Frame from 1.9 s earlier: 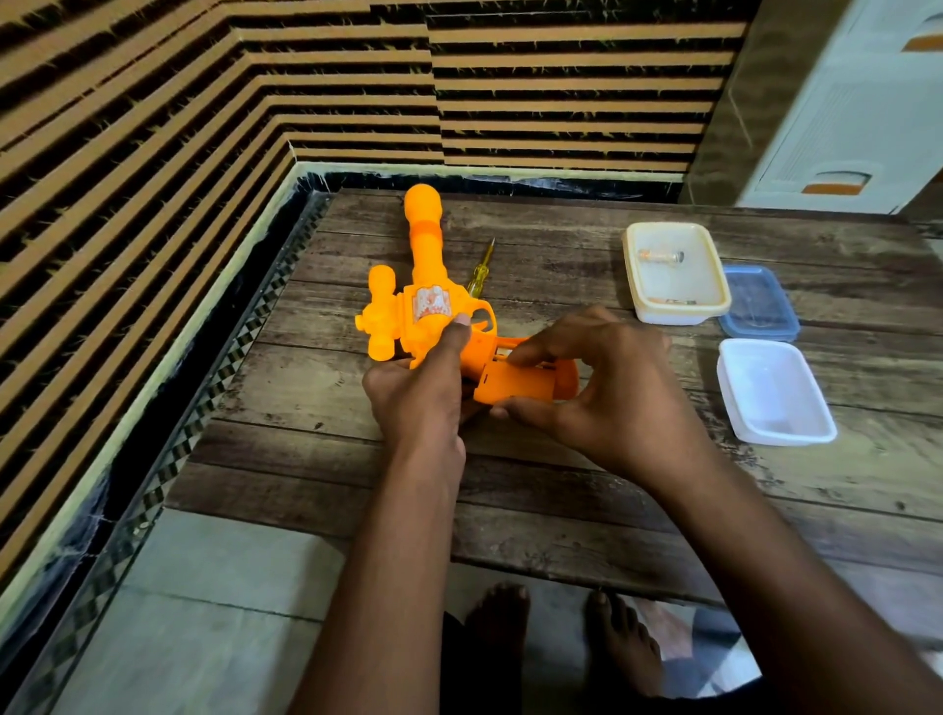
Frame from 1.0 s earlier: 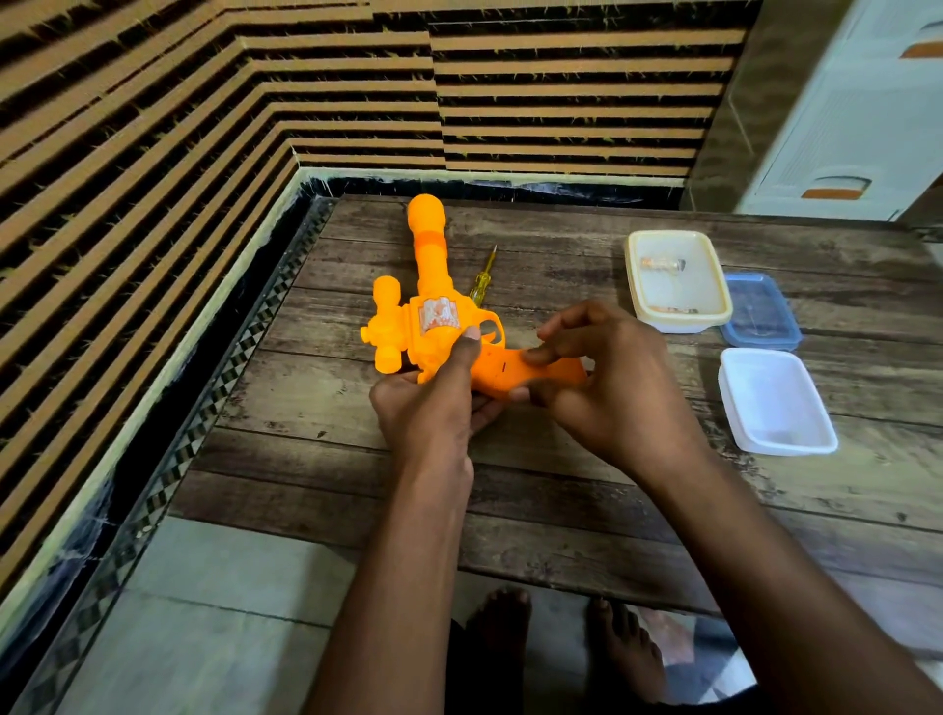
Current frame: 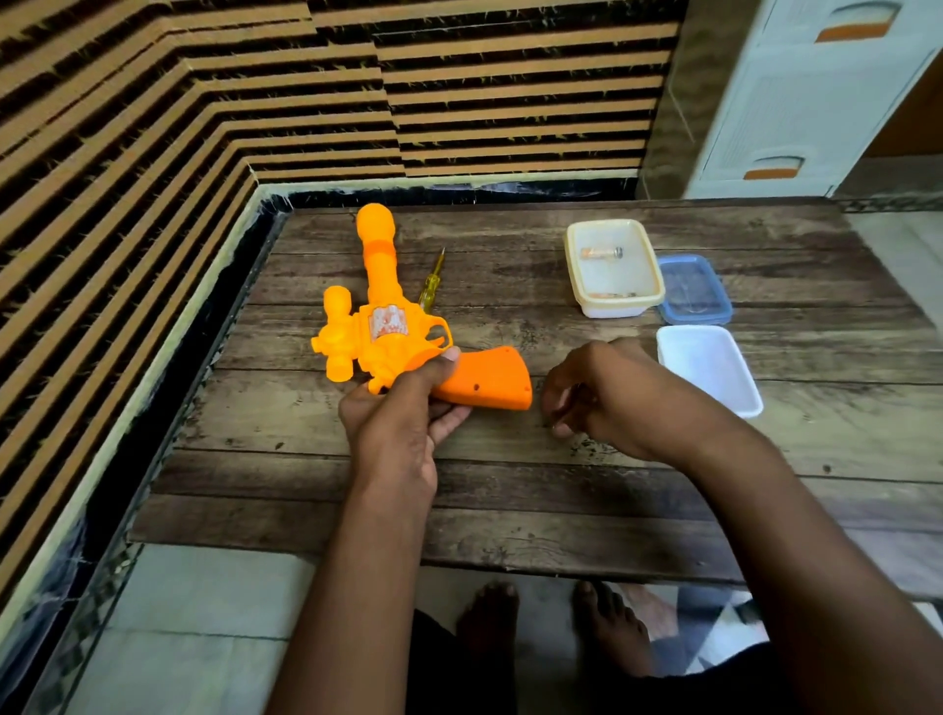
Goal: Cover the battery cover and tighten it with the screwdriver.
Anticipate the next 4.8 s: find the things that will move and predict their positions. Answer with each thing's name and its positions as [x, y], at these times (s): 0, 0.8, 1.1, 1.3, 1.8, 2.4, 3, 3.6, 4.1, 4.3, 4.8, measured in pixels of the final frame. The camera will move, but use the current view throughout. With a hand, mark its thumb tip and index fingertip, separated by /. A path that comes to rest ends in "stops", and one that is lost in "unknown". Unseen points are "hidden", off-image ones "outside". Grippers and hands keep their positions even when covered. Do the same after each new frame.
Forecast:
orange battery cover: [488, 377] [488, 382] [480, 385] [474, 387] [469, 381] [468, 380] [462, 379] [465, 376] [465, 379] [468, 379] [477, 380]
left hand: [455, 353]/[420, 348] [459, 353]/[429, 346] [461, 355]/[435, 347] [461, 353]/[440, 345] [462, 354]/[440, 348] [461, 354]/[439, 350] [459, 354]/[437, 350] [458, 354]/[433, 347] [458, 353]/[435, 347] [456, 353]/[431, 345] [449, 351]/[422, 345]
right hand: [584, 415]/[550, 416] [509, 356]/[500, 351] [500, 363]/[481, 356] [488, 372]/[474, 373] [476, 391]/[478, 383] [475, 387]/[475, 380] [464, 393]/[472, 383] [460, 392]/[476, 374] [471, 390]/[474, 371] [480, 391]/[471, 365] [481, 359]/[473, 353]

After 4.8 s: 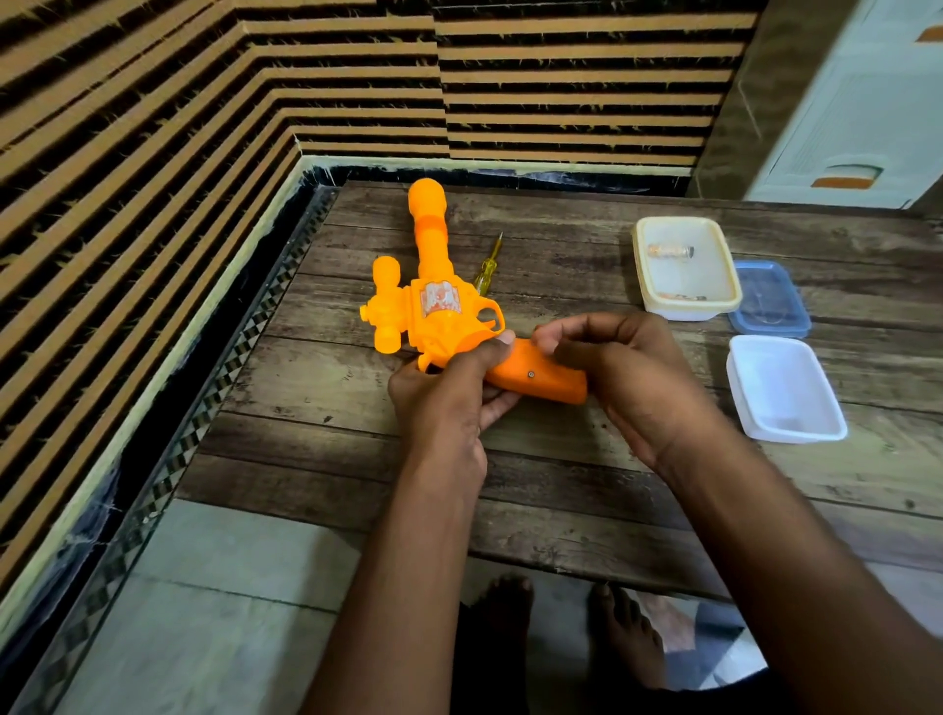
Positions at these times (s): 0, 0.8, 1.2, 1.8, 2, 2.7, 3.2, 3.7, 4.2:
orange toy gun: [441, 310] [415, 307] [427, 299] [468, 324] stops
orange battery cover: [536, 372] [507, 367] [513, 375] [564, 394] [558, 400] [560, 398] [558, 392] stops
small metal screw: [530, 374] [495, 372] [504, 381] [554, 402] [555, 402] [554, 399] hidden hidden hidden
yellow screwdriver: [491, 264] [489, 283] [520, 237] [638, 295] [622, 330] [621, 323] [601, 323] [598, 337] [589, 342]
left hand: [512, 339]/[481, 330] [478, 332]/[445, 329] [484, 333]/[449, 316] [534, 360]/[518, 344] [536, 359]/[525, 344] [537, 361]/[523, 349] [540, 361]/[523, 344] [544, 361]/[522, 340] [540, 358]/[516, 341]
right hand: [543, 350]/[537, 343] [506, 290]/[477, 275] [550, 258]/[530, 251] [623, 296]/[622, 278] [605, 328]/[614, 299] [603, 322]/[606, 294] [571, 337]/[599, 271] [586, 338]/[567, 289] [600, 322]/[591, 276]

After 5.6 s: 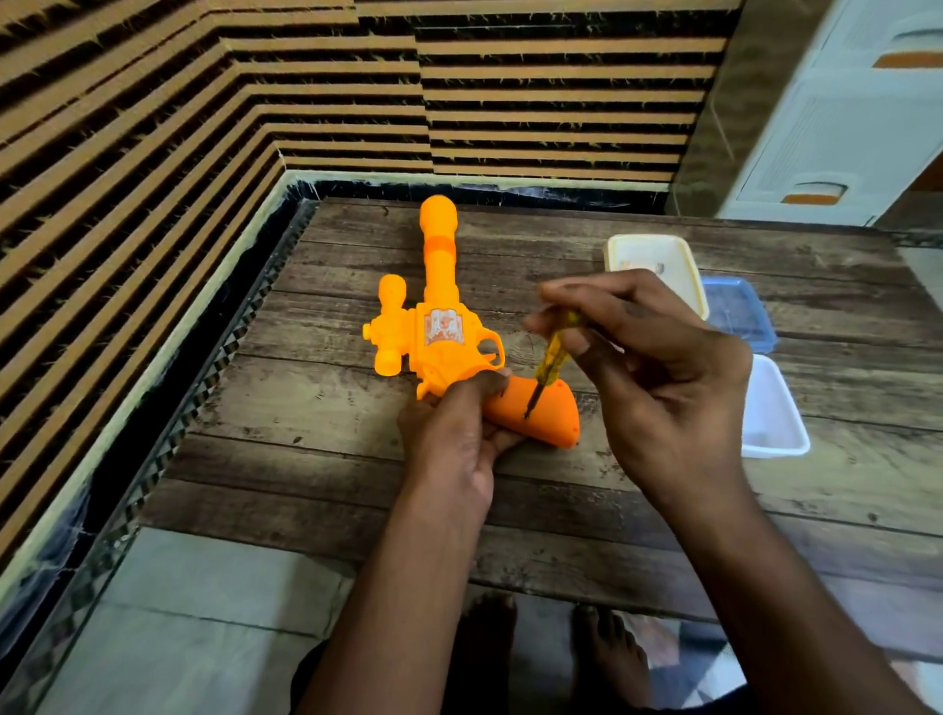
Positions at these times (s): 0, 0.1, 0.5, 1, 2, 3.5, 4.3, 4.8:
yellow screwdriver: [551, 361] [548, 367] [545, 369] [546, 366] [538, 372] stops
right hand: [565, 335]/[554, 294] [547, 341]/[547, 286] [545, 335]/[531, 305] [531, 346]/[531, 301] [531, 344]/[524, 315] [549, 344]/[536, 309] [566, 336]/[536, 322] [552, 344]/[536, 322]

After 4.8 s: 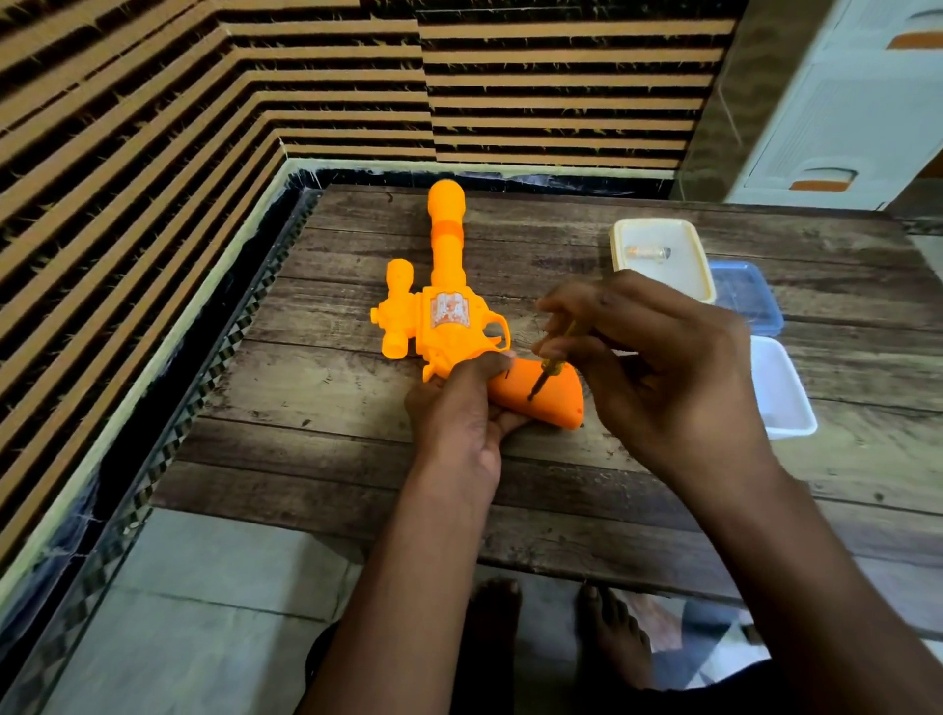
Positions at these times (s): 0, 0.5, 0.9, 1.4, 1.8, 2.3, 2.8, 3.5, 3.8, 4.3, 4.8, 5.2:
yellow screwdriver: [553, 361] [549, 361] [550, 358] [544, 357] [543, 355] [549, 343] stops
right hand: [563, 328]/[547, 305] [560, 321]/[558, 296] [566, 328]/[548, 301] [548, 328]/[537, 305] [556, 321]/[531, 303] [561, 332]/[537, 286] [552, 320]/[543, 281] [558, 322]/[541, 291] [558, 320]/[551, 294] [546, 320]/[547, 293] [547, 319]/[541, 279] [561, 323]/[552, 291]

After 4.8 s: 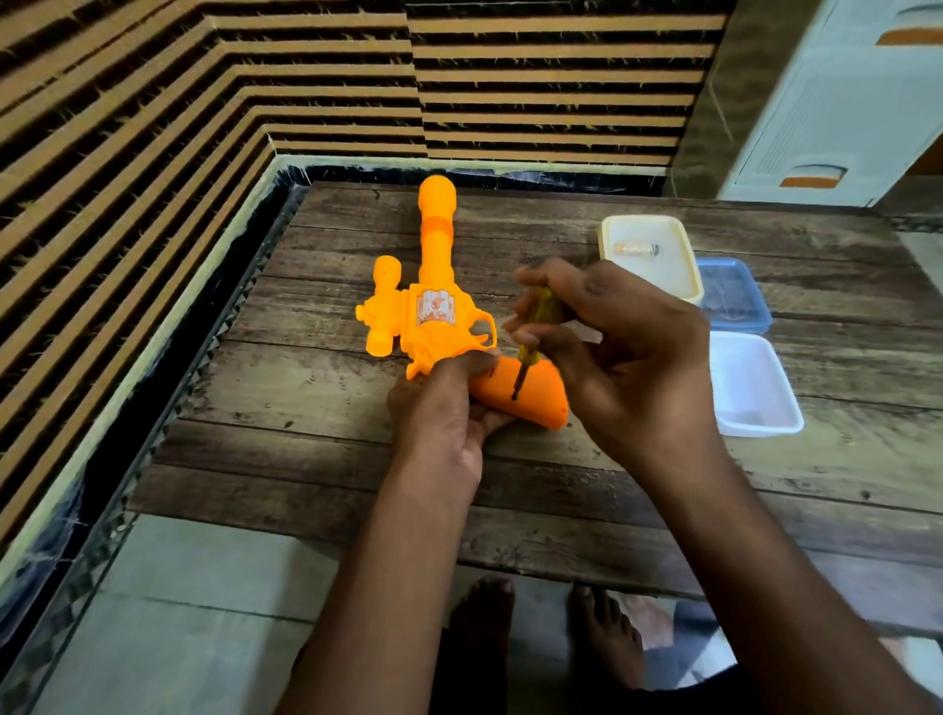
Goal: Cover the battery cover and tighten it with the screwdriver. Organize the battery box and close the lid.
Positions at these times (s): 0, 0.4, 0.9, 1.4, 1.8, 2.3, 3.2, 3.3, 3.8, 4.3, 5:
orange toy gun: [436, 318] [436, 318] [427, 319] [391, 330] stops
orange battery cover: [525, 391] [525, 390] [509, 400] [459, 416] [455, 415] [449, 414] [437, 411] stops
yellow screwdriver: [530, 348] [536, 349] [556, 305] [489, 309] [479, 317] [486, 326] stops
white plastic box: [753, 383] [753, 383] [753, 383] [753, 383] [753, 383] [753, 383] [683, 392] [677, 388] [660, 386] [667, 389] [673, 401]
blue plastic lid: [731, 293] [731, 293] [731, 293] [731, 293] [731, 293] [731, 293] [731, 293] [731, 293] [720, 323] [748, 319] [642, 360]
left hand: [497, 358]/[477, 343] [497, 356]/[474, 343] [484, 361]/[460, 343] [429, 360]/[410, 397] [427, 361]/[375, 376] [481, 339]/[471, 334] [645, 385]/[641, 394] [629, 386]/[631, 393] [614, 381]/[610, 385] [623, 376]/[618, 381] [628, 355]/[625, 380]
right hand: [531, 320]/[525, 279] [546, 324]/[536, 291] [561, 304]/[562, 274] [501, 331]/[500, 326] [478, 366]/[484, 357] [587, 328]/[569, 314] [719, 336]/[698, 339] [737, 330]/[717, 322] [700, 361]/[727, 339] [722, 344]/[766, 336] [674, 380]/[678, 354]

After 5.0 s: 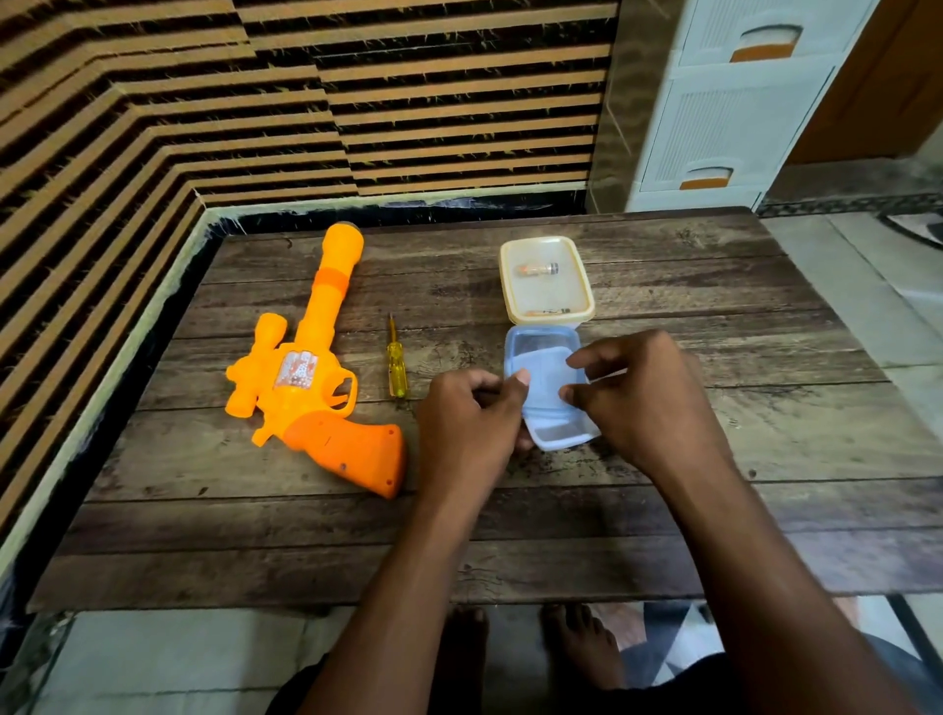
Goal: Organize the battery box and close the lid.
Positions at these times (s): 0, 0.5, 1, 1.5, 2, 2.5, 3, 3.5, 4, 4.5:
white plastic box: [554, 410] [557, 408] [562, 408] [561, 406] [556, 410] [556, 404] [554, 402] [499, 382] [512, 391] [504, 381]
blue plastic lid: [544, 372] [550, 386] [556, 390] [557, 392] [554, 398] [554, 392] [551, 393] [498, 372] [513, 383] [504, 374]
left hand: [522, 371]/[524, 394] [541, 402]/[529, 386] [562, 384]/[511, 326] [549, 382]/[503, 331] [533, 374]/[504, 338] [524, 380]/[510, 344] [515, 380]/[503, 345] [429, 315]/[462, 373] [458, 321]/[488, 362] [411, 329]/[400, 332]
right hand: [570, 387]/[571, 363] [598, 398]/[575, 368] [583, 360]/[577, 363] [582, 378]/[572, 369] [572, 377]/[572, 375] [574, 372]/[577, 365] [565, 370]/[566, 368] [525, 326]/[526, 356] [545, 288]/[543, 372] [537, 309]/[547, 370]

